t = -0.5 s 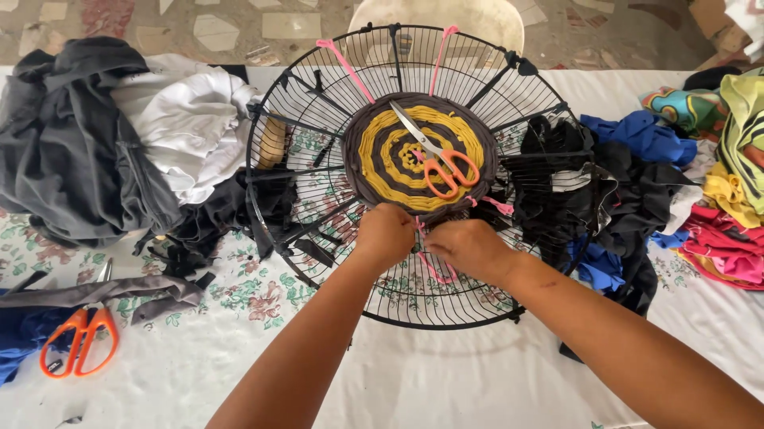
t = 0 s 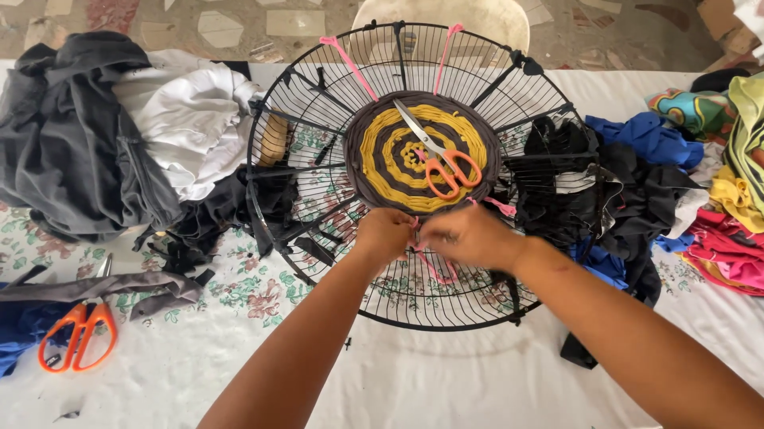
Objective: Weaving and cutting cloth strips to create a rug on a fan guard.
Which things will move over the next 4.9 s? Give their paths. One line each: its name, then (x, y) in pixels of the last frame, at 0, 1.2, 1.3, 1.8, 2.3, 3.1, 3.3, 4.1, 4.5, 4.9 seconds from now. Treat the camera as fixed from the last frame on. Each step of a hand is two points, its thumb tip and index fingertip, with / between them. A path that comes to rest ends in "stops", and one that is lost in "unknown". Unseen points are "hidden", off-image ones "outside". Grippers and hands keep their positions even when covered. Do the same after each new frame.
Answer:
pink cloth strip: (417, 229) (407, 221) (405, 221) (403, 216) (407, 211) (411, 214) (412, 215) (412, 220) (417, 227) (425, 221)
left hand: (410, 227)/(416, 227) (396, 225)/(406, 224) (394, 223)/(405, 222) (407, 224)/(414, 229) (410, 220)/(401, 224) (412, 213)/(407, 212) (409, 213)/(406, 216) (414, 220)/(405, 223) (398, 239)/(397, 238) (403, 245)/(403, 244)
right hand: (428, 247)/(423, 240) (415, 249)/(409, 243) (415, 248)/(411, 242) (414, 224)/(411, 217) (412, 215)/(407, 213) (415, 218)/(409, 212) (416, 225)/(413, 214) (418, 226)/(417, 213) (429, 226)/(429, 221) (438, 225)/(438, 216)

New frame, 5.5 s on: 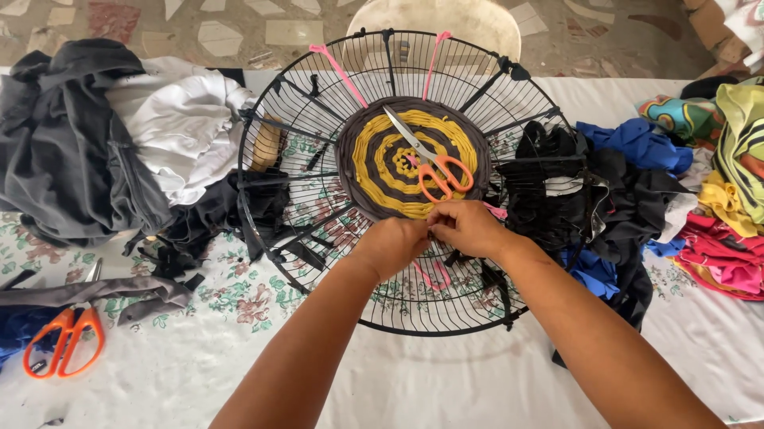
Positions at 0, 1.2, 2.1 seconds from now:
left hand: (429, 242)/(417, 238) (414, 229)/(406, 226) (406, 223)/(411, 219)
right hand: (432, 229)/(431, 226) (429, 232)/(421, 220) (417, 214)/(414, 215)

